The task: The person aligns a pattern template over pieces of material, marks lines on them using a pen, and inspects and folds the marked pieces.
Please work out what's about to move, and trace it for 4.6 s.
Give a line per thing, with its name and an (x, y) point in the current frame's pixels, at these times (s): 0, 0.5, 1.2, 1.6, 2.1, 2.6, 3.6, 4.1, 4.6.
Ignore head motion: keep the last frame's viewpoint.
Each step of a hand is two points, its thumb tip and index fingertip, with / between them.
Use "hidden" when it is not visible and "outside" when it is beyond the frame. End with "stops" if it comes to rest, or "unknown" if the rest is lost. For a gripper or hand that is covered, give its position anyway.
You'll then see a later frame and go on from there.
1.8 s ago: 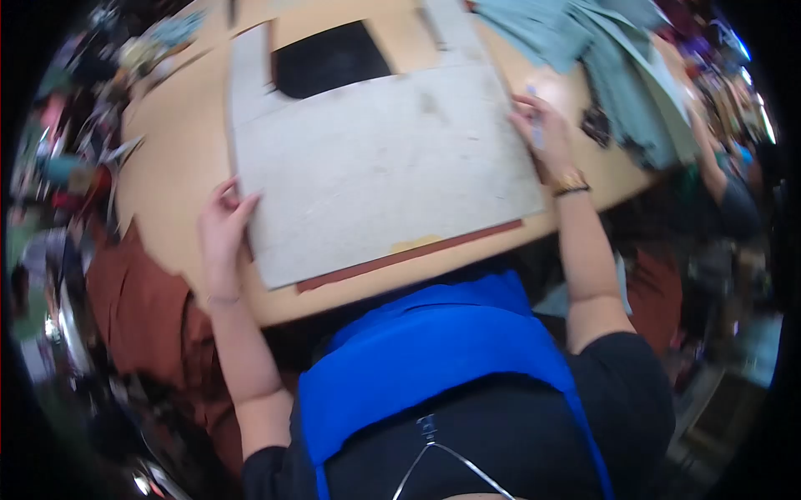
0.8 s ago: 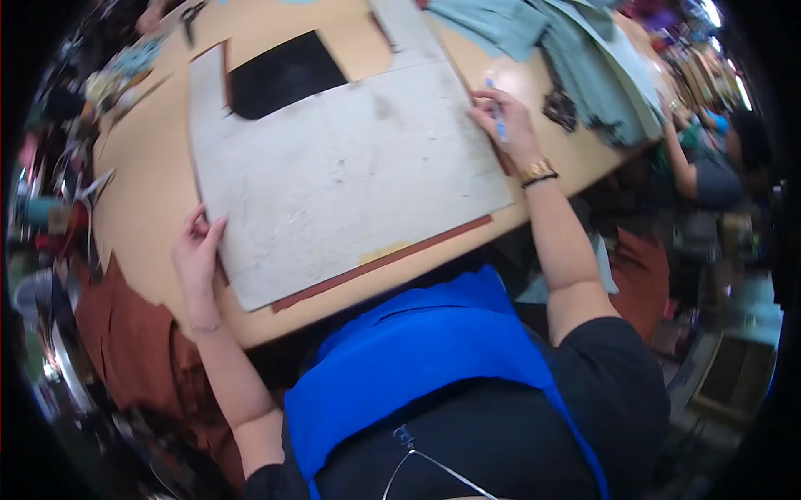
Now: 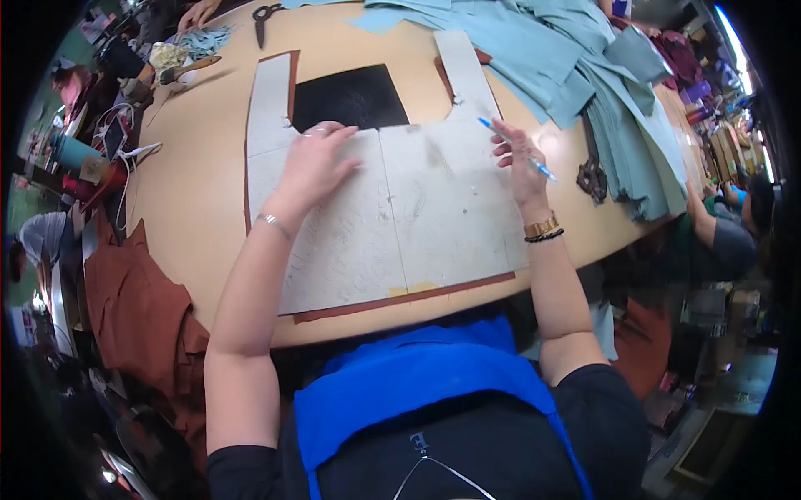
blue ballpoint pen: (517, 149) (422, 116) (417, 124) (425, 112) (364, 102) (321, 102) (500, 102) (495, 103) (504, 102)
left hand: (357, 161)/(351, 133) (365, 164)/(360, 137) outside (329, 334)/(341, 309) (322, 175)/(298, 150) (325, 173)/(297, 151) (326, 174)/(301, 148) (326, 175)/(301, 147) (333, 190)/(309, 156)
right hand: (510, 132)/(496, 122) (398, 118)/(400, 118) (392, 126)/(396, 129) (402, 112)/(402, 109) (336, 111)/(340, 112) (299, 117)/(306, 118) (476, 99)/(475, 101) stops

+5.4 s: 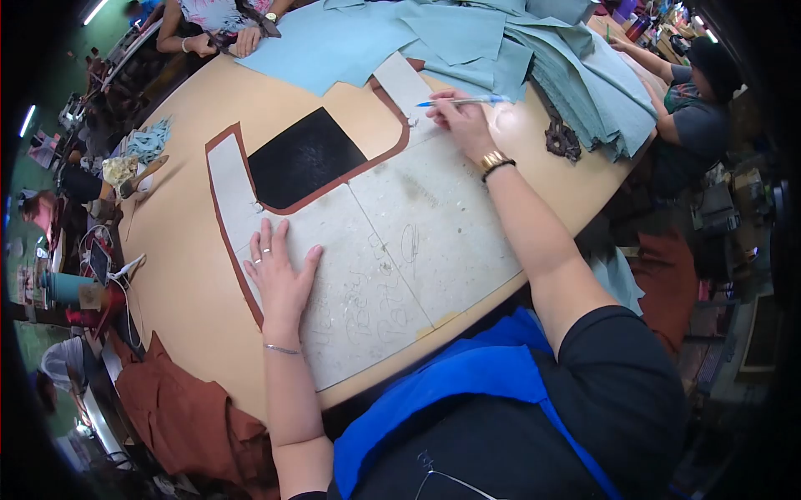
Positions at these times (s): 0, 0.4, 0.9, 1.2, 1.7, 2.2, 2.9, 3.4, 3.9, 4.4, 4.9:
grey cardboard pattern template: (390, 256) (386, 252) (428, 171) (517, 92) (506, 101) stops
blue ballpoint pen: (461, 101) (512, 163) (600, 158) (610, 147) (458, 199) (458, 199) (458, 198) (473, 186) (400, 323) (593, 174) outside
rust-brown fabric piece: (344, 179) (344, 179) (344, 179) (370, 246) (196, 444) outside outside outside outside hidden hidden
rust-brown fabric piece: hidden hidden hidden hidden hidden (190, 409) (204, 387) (324, 281) (315, 283) (346, 329) (219, 14)
left hand: (317, 251)/(282, 225) (292, 273)/(241, 251) (273, 263)/(222, 264) (270, 267)/(244, 267) (181, 498)/(178, 491) outside (202, 338)/(207, 323) (385, 372)/(364, 350) (361, 353)/(346, 355) (169, 410)/(164, 395) unknown
right hand: (436, 100)/(431, 101) (482, 159)/(484, 145) (563, 128)/(559, 120) (597, 122)/(624, 114) (438, 205)/(428, 174) unknown

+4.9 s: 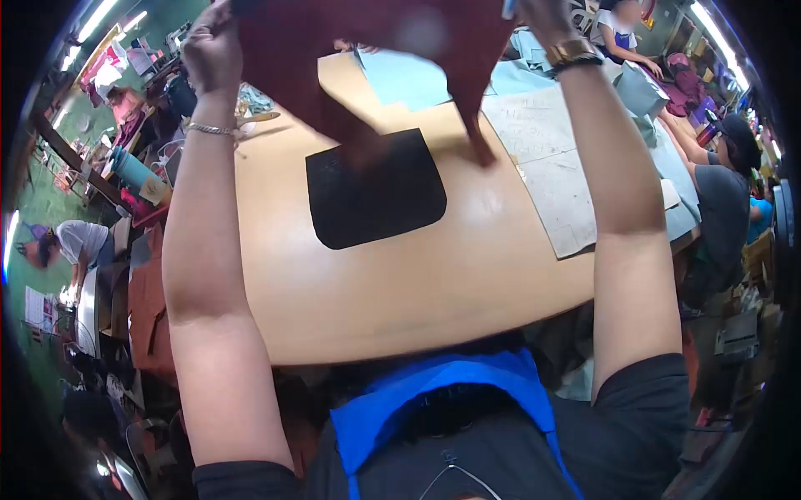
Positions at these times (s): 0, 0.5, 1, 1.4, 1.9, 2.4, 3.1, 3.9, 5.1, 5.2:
grey cardboard pattern template: (557, 162) (557, 162) (557, 162) (566, 163) (612, 126) (441, 225) (406, 248) (409, 239) (411, 246) (402, 245)
blue ballpoint pen: (509, 7) (505, 210) (565, 262) (623, 237) (708, 165) (624, 192) (530, 219) (526, 214) (537, 220) (538, 217)
rust-brown fabric piece: (369, 25) (393, 186) (406, 246) (418, 329) stops
left hand: (225, 12)/outside (316, 253)/(330, 235) (324, 325)/(339, 305) (364, 325)/(370, 314) (368, 331)/(365, 321) (354, 221)/(370, 215) (306, 262)/(288, 247) stops
right hand: outside (495, 211)/(492, 207) (545, 258)/(550, 246) (614, 216)/(615, 220) (680, 114)/(674, 104) (568, 109)/(541, 99) (504, 220)/(515, 203) (501, 218)/(516, 199) (516, 217)/(520, 207) (515, 217)/(519, 206)

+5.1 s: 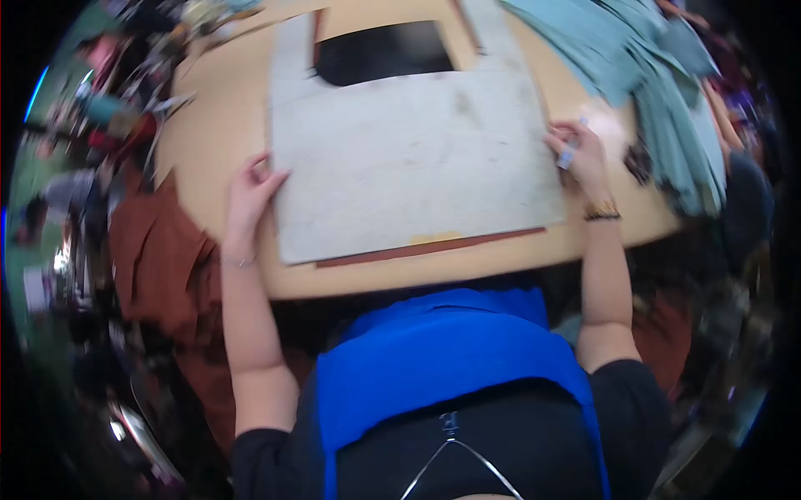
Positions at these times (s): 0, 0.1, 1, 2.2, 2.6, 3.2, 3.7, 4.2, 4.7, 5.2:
grey cardboard pattern template: (419, 156) (410, 152) (416, 160) (416, 160) (416, 160) (416, 160) (416, 160) (416, 160) (416, 160) (438, 182)
blue ballpoint pen: (571, 147) (573, 144) (580, 128) (441, 73) (438, 58) (342, 56) (351, 49) (527, 52) (521, 52) (574, 134)
left hand: (287, 173)/(272, 156) (285, 173)/(269, 155) (330, 127)/(314, 100) (373, 117)/(365, 96) (365, 124)/(339, 93) (368, 128)/(326, 85) (367, 128)/(331, 90) unknown
right hand: (548, 138)/(553, 128) (546, 138)/(552, 126) (557, 94)/(544, 95) (416, 75)/(420, 78) (412, 58)/(411, 56) (321, 70)/(325, 71) (326, 61)/(327, 62) (501, 48)/(501, 49) (494, 51)/(496, 55) (559, 115)/(563, 110)

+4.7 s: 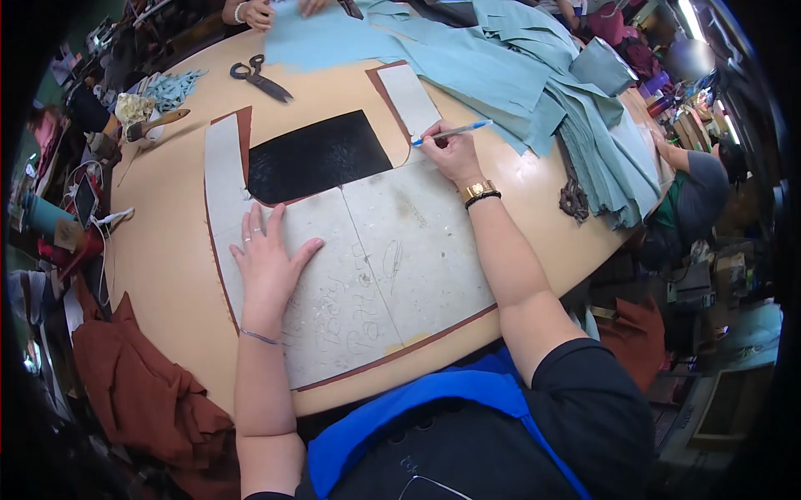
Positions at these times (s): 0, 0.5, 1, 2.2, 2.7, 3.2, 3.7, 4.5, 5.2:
grey cardboard pattern template: (367, 260) (391, 283) (390, 274) (538, 151) stops
blue ballpoint pen: (451, 132) (512, 205) (551, 231) (461, 230) (455, 236) (456, 235) (456, 233) (455, 314) (608, 295)
rust-brown fabric piece: (400, 355) (400, 355) (400, 355) (200, 456) outside (252, 499) outside outside hidden
rust-brown fabric piece: hidden hidden hidden hidden (141, 405) (141, 405) (141, 405) (332, 280) (385, 364)
left hand: (317, 243)/(277, 208) (304, 281)/(270, 240) (282, 287)/(230, 261) outside outside outside (179, 424)/(163, 421) (364, 361)/(350, 354) (206, 433)/(206, 417)
right hand: (424, 138)/(426, 140) (496, 191)/(498, 183) (516, 224)/(513, 205) (439, 224)/(435, 197) (435, 231)/(429, 207) (435, 230)/(429, 206) (436, 229)/(431, 204) (430, 330)/(423, 295) (558, 278)/(560, 270)

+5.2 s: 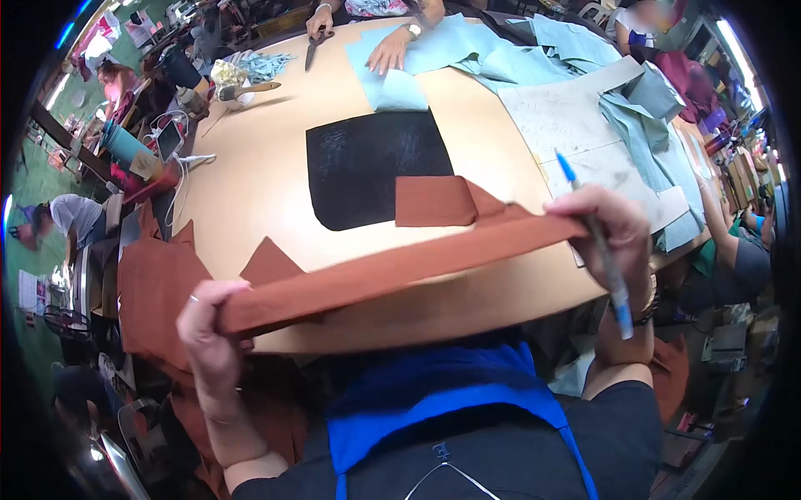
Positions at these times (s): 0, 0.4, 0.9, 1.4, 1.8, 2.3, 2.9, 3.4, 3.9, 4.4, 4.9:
grey cardboard pattern template: (582, 144) (582, 144) (582, 144) (582, 144) (582, 144) (594, 157) (624, 145) (506, 189) (437, 169) (433, 235) (432, 244)
blue ballpoint pen: (597, 244) (505, 41) (552, 115) (534, 264) (611, 269) (656, 232) hidden hidden hidden (567, 222) (556, 225)
rust-brown fabric piece: (400, 265) (404, 105) (397, 87) (413, 215) (427, 243) stops
left hand: (233, 305)/(241, 287) (258, 77)/(269, 70) (282, 137)/(290, 125) (332, 294)/(342, 283) (347, 321)/(358, 307) (388, 321)/(389, 314) (372, 284)/(373, 271) (323, 208)/(332, 198) (387, 202)/(414, 193) (323, 258)/(308, 239) (325, 263)/(306, 242)
right hand: (554, 225)/(549, 209) (492, 20)/(479, 19) (535, 90)/(529, 76) (525, 257)/(523, 252) (596, 244)/(614, 229) (639, 203)/(643, 199) (723, 87)/(701, 69) (608, 139)/(586, 123) (550, 36)/(521, 26) (538, 212)/(545, 198) (530, 227)/(550, 203)

